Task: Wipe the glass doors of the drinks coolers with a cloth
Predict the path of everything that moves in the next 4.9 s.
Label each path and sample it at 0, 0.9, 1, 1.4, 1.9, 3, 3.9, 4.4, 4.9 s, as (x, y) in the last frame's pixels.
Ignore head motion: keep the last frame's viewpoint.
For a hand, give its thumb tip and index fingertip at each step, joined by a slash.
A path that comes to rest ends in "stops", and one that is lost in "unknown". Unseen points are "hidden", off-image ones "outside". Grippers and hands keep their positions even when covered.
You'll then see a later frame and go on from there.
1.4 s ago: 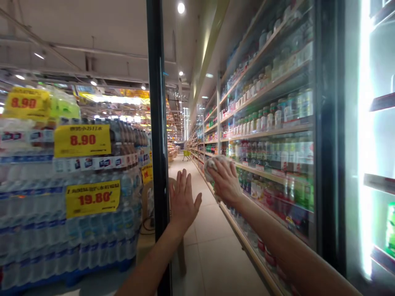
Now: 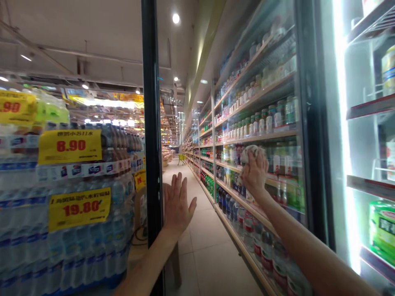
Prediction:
crumpled white cloth: (252, 156) (249, 178) (237, 188) (244, 187) (223, 194) (213, 249) (247, 238) (274, 237) (289, 232)
left hand: (193, 196)/(188, 178) (200, 210)/(199, 191) (201, 212)/(199, 193) (198, 219)/(197, 200) (185, 235)/(185, 214) (189, 258)/(192, 233) (219, 260)/(225, 238) (229, 260)/(233, 239) (236, 252)/(241, 232)
right hand: (243, 166)/(242, 152) (241, 190)/(240, 174) (233, 199)/(228, 185) (237, 199)/(235, 184) (221, 210)/(214, 197) (218, 254)/(206, 246) (248, 250)/(238, 233) (269, 246)/(268, 230) (281, 235)/(285, 219)

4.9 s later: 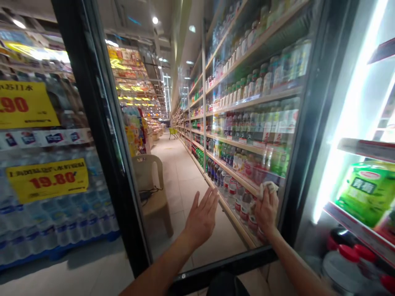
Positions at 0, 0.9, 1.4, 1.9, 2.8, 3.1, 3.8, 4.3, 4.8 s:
crumpled white cloth: (267, 193) (274, 143) (252, 135) (219, 112) (169, 88) (152, 63) (174, 139) (188, 157) (207, 159)
left hand: (214, 213)/(220, 196) (216, 172)/(221, 152) (209, 152)/(211, 130) (185, 134)/(181, 110) (155, 134)/(142, 105) (150, 154)/(145, 128) (145, 160)/(143, 137) (158, 165)/(152, 142) (172, 175)/(168, 153)
right hand: (259, 196)/(264, 182) (265, 153)/(269, 140) (253, 143)/(251, 129) (223, 120)/(217, 104) (175, 100)/(158, 83) (158, 90)/(140, 70) (183, 149)/(165, 142) (195, 164)/(181, 155) (208, 169)/(198, 158)

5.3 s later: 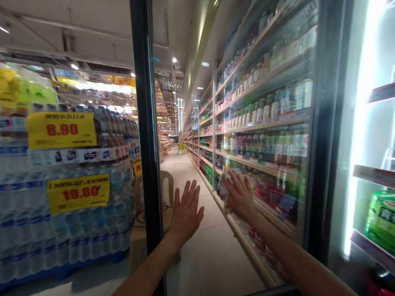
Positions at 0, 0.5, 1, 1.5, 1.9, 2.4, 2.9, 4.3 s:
crumpled white cloth: (230, 183) (214, 174) (226, 173) (223, 193) (214, 202) (218, 194) (215, 158) (213, 156)
left hand: (202, 205)/(200, 187) (216, 192)/(218, 176) (218, 184)/(228, 174) (209, 198)/(220, 190) (200, 204)/(210, 196) (206, 197)/(216, 190) (211, 175)/(218, 163) (210, 177)/(217, 167)
right hand: (229, 195)/(222, 183) (223, 196)/(226, 174) (231, 187)/(229, 173) (240, 183)/(244, 168) (240, 183)/(245, 168) (240, 183)/(244, 169) (239, 184)/(245, 169) (243, 180)/(250, 166)

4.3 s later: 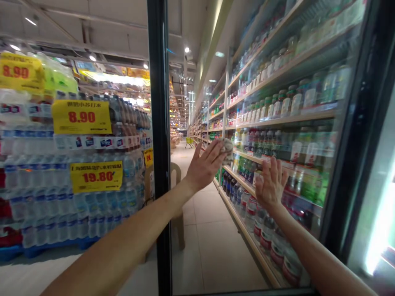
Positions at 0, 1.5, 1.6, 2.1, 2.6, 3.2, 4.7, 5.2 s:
crumpled white cloth: (225, 149) (249, 181) (242, 161) (232, 155) (208, 140) (225, 176) (216, 127) (239, 150)
left hand: (221, 170)/(229, 160) (239, 190)/(249, 182) (238, 178)/(246, 168) (229, 172)/(237, 162) (213, 159)/(219, 146) (212, 177)/(223, 170) (220, 148)/(226, 135) (234, 160)/(242, 150)
right hand: (256, 177)/(265, 162) (255, 180)/(262, 165) (255, 179)/(262, 164) (254, 179)/(261, 163) (247, 172)/(255, 157) (248, 173)/(255, 157) (248, 173)/(256, 158) (254, 164)/(263, 148)

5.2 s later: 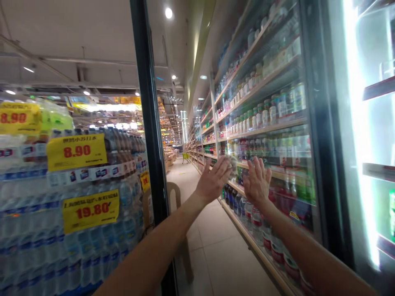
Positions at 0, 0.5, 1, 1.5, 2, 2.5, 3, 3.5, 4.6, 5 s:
crumpled white cloth: (228, 165) (212, 151) (213, 153) (244, 165) (258, 180) (244, 184) (208, 197) (188, 151) (208, 155) (273, 150)
left hand: (225, 175)/(231, 165) (211, 164)/(217, 152) (216, 167)/(221, 156) (239, 177)/(246, 169) (249, 184)/(257, 178) (233, 186)/(242, 180) (197, 201)/(207, 193) (187, 162)/(191, 149) (204, 180)/(193, 154) (200, 174)/(194, 155)
right hand: (244, 175)/(249, 160) (246, 177)/(252, 161) (253, 179)/(258, 164) (261, 182)/(268, 167) (271, 187)/(279, 173) unknown

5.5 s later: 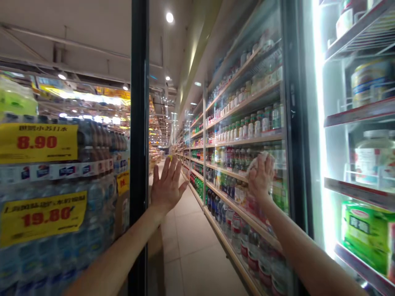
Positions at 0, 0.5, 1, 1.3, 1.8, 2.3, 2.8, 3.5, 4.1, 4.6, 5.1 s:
crumpled white cloth: (260, 164) (265, 159) (251, 147) (214, 150) (249, 165) (269, 185) (248, 193) (231, 216) (233, 233) (231, 229) (228, 212)
left hand: (187, 179)/(181, 160) (186, 179)/(181, 160) (187, 180)/(181, 160) (188, 180)/(181, 161) (200, 185)/(198, 167) (205, 188)/(204, 170) unknown
right hand: (247, 169)/(251, 155) (254, 162)/(259, 149) (242, 155)/(242, 142) (211, 165)/(206, 151) (241, 178)/(240, 163) (259, 192)/(265, 178) (240, 207)/(240, 191) (232, 234)/(225, 219) (236, 250)/(228, 234) (229, 247)/(222, 231) (224, 229)/(219, 214)

